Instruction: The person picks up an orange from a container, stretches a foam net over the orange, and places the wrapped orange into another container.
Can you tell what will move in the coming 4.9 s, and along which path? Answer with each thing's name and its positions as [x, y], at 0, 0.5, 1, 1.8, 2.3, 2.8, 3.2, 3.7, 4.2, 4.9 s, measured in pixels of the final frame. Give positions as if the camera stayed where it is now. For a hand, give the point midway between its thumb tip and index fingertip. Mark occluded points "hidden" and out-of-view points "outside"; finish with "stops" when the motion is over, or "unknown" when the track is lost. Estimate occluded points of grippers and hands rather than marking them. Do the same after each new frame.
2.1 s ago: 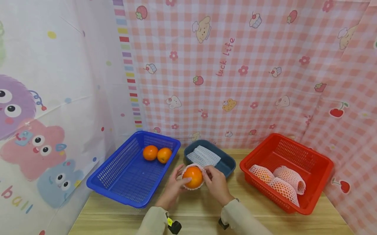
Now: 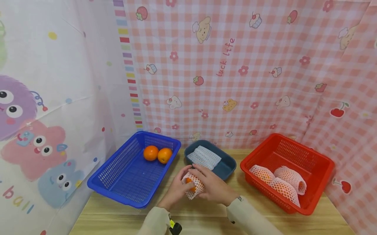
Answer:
orange: [193, 183] [199, 183] [201, 184] [204, 184] [215, 179] [239, 165] [256, 152] [268, 144] [269, 151] [268, 160]
white foam net: [194, 183] [200, 183] [202, 184] [204, 184] [217, 179] [239, 165] [257, 152] [268, 144] [268, 151] [267, 160]
left hand: [192, 171] [187, 168] [178, 163] [170, 167] [166, 168] stops
right hand: [191, 180] [196, 180] [198, 181] [200, 180] [211, 175] [234, 163] [250, 150] [262, 142] [264, 150] [263, 159]

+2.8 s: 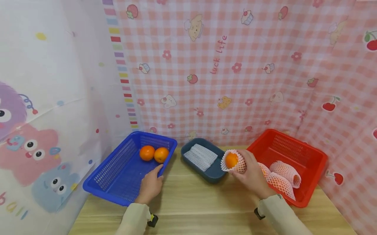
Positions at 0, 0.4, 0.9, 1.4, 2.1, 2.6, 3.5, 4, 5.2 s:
orange: [234, 161] [251, 148] [263, 140] [265, 147] [264, 155] [262, 156] [267, 158] stops
white foam net: [235, 161] [252, 148] [263, 140] [263, 147] [263, 155] [261, 156] [268, 158] stops
right hand: [230, 159] [246, 146] [257, 138] [259, 145] [258, 155] [257, 154] [237, 156] [241, 169] [243, 169]

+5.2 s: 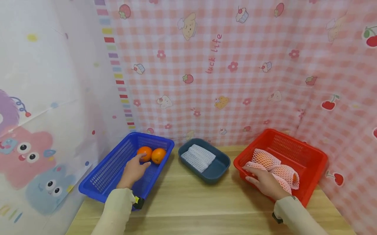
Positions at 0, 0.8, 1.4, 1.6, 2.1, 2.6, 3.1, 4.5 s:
orange: [144, 154] [145, 153] [145, 153] [145, 153] [145, 153] [144, 156] [145, 160] [164, 151]
left hand: [150, 156] [146, 150] [146, 154] [146, 152] [146, 153] [144, 154] [148, 156] [166, 147]

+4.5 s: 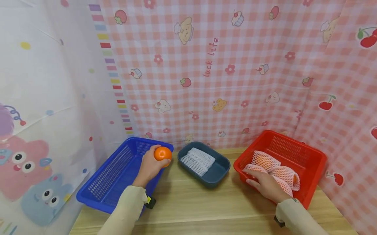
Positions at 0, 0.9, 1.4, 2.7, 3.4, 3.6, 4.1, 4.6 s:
orange: [163, 155] [180, 184] stops
left hand: [165, 151] [181, 177] [181, 178] [173, 162] [162, 167] stops
right hand: [241, 173] [241, 173] [241, 173] [241, 172] [241, 173] [240, 173] [231, 163] [209, 156]

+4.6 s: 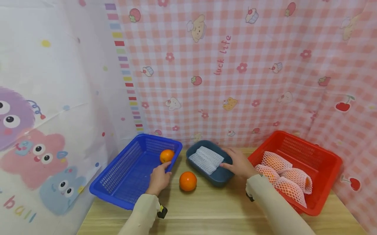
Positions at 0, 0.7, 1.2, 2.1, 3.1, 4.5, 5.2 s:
white foam net: [209, 158] [209, 158] [209, 159] [222, 148] [208, 169] hidden [204, 175]
left hand: [171, 164] [170, 165] [170, 164] [170, 164] [182, 159] [201, 170] [199, 171]
right hand: [218, 155] [208, 161] [208, 166] [226, 147] [218, 168] [197, 169] [204, 168]

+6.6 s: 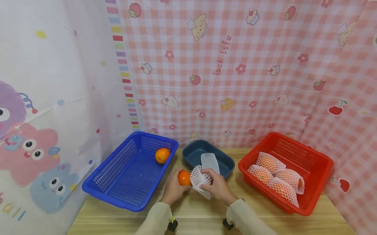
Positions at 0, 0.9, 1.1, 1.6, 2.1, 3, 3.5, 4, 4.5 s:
orange: [185, 180] [193, 168] [197, 174] [194, 177] [187, 173] [191, 174] [189, 170] [189, 171] [194, 178]
white foam net: [201, 181] [201, 184] [201, 189] [197, 178] [192, 173] [191, 170] [190, 168] [191, 170] [194, 178]
left hand: [186, 174] [190, 163] [194, 169] [193, 171] [187, 167] [188, 168] [187, 165] [185, 164] [190, 170]
right hand: [199, 177] [198, 176] [197, 173] [199, 172] [197, 172] [200, 167] [195, 173] [190, 180] [191, 175]

